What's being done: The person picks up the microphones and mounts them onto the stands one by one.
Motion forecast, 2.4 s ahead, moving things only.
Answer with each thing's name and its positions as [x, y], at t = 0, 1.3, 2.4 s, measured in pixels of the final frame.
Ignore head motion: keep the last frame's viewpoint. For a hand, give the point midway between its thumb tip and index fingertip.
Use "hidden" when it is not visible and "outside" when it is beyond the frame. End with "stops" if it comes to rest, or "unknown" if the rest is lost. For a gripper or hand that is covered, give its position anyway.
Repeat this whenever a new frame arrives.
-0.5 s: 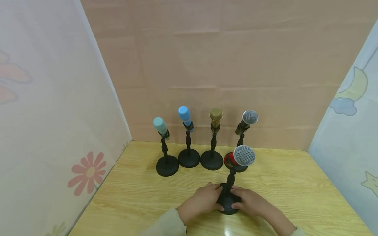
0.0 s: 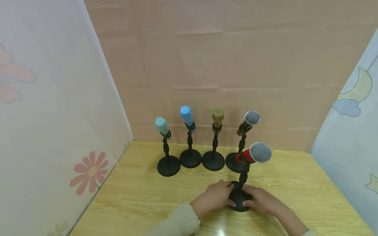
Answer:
black stand with red microphone: [244, 174] [260, 167] [271, 157]
left hand: [239, 198] [256, 190] [265, 179]
right hand: [245, 199] [260, 191] [271, 178]

